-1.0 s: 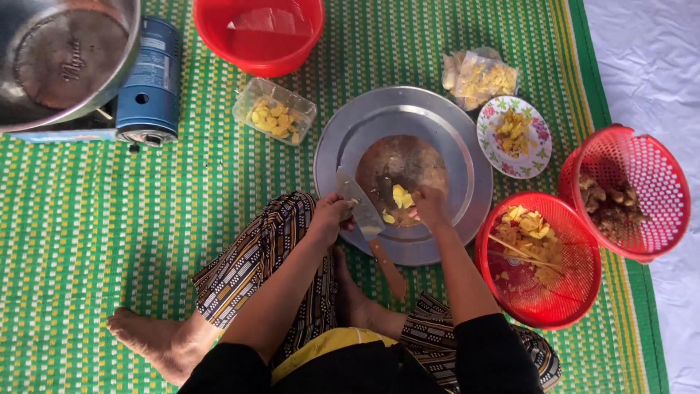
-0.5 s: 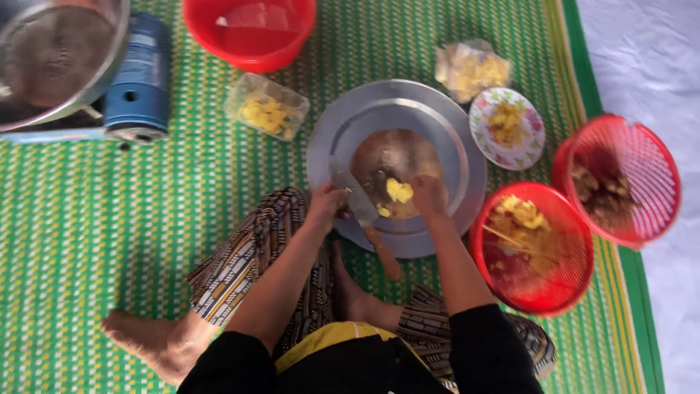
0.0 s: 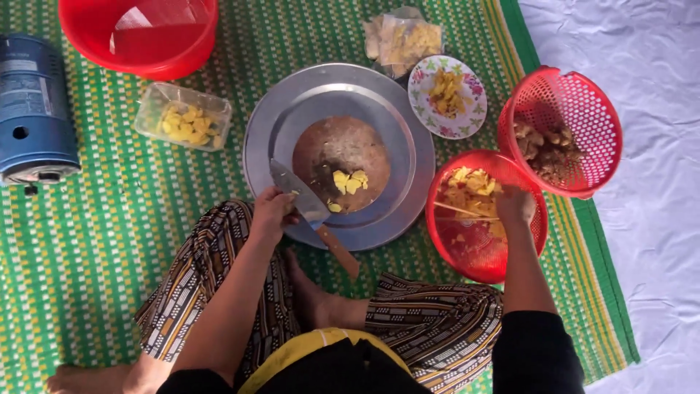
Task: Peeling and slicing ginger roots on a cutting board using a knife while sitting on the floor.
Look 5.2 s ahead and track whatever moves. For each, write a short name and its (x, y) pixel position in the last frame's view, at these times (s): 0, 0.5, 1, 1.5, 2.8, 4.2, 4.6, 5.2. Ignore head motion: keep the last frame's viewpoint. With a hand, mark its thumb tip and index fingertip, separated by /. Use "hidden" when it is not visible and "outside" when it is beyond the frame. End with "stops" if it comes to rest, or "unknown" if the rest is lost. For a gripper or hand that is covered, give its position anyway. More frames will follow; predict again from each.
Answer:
knife with wooden handle: (313, 216) (315, 213) (317, 207) (313, 210) (347, 215) (331, 210) (328, 210) (329, 220)
small peeled ginger piece: hidden (290, 204) (293, 199) (290, 202) (300, 194) (316, 193) stops
left hand: (291, 194)/(289, 195) (292, 191)/(287, 196) (295, 186)/(289, 191) (291, 189)/(285, 190) (295, 190)/(296, 183) (316, 195)/(313, 191) (317, 195)/(308, 188) (314, 198)/(303, 187)
right hand: (497, 191)/(503, 189) (479, 186)/(482, 188) (491, 186)/(493, 184) (507, 176)/(505, 184) (365, 237)/(361, 226) (340, 228)/(342, 212) (339, 231)/(339, 211) (342, 244)/(343, 226)

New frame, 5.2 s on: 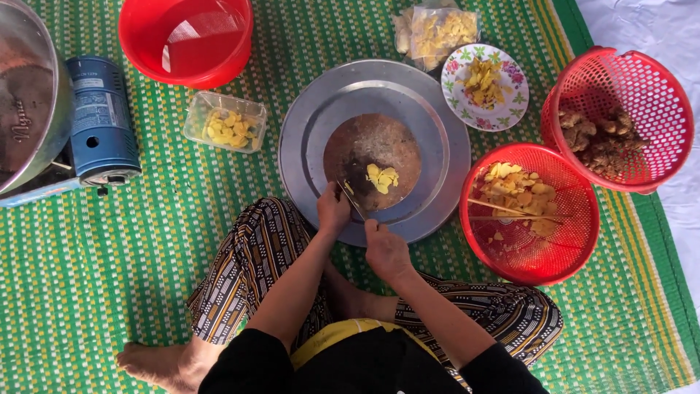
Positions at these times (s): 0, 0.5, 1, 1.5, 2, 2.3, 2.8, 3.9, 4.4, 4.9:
knife with wooden handle: (360, 213) (357, 210) (351, 197) (352, 197) (354, 198) (352, 195) (348, 188) (355, 208) (347, 192) (349, 194)
left hand: (343, 192)/(333, 182) (344, 194)/(339, 183) stops
right hand: (373, 237)/(374, 219) (368, 233)/(371, 214) (361, 223)/(364, 202) (362, 222)/(365, 202) (365, 225)/(368, 203) (364, 223)/(363, 205) (360, 208)/(360, 196) (370, 230)/(367, 209) (360, 218)/(360, 195) (361, 217)/(362, 206)

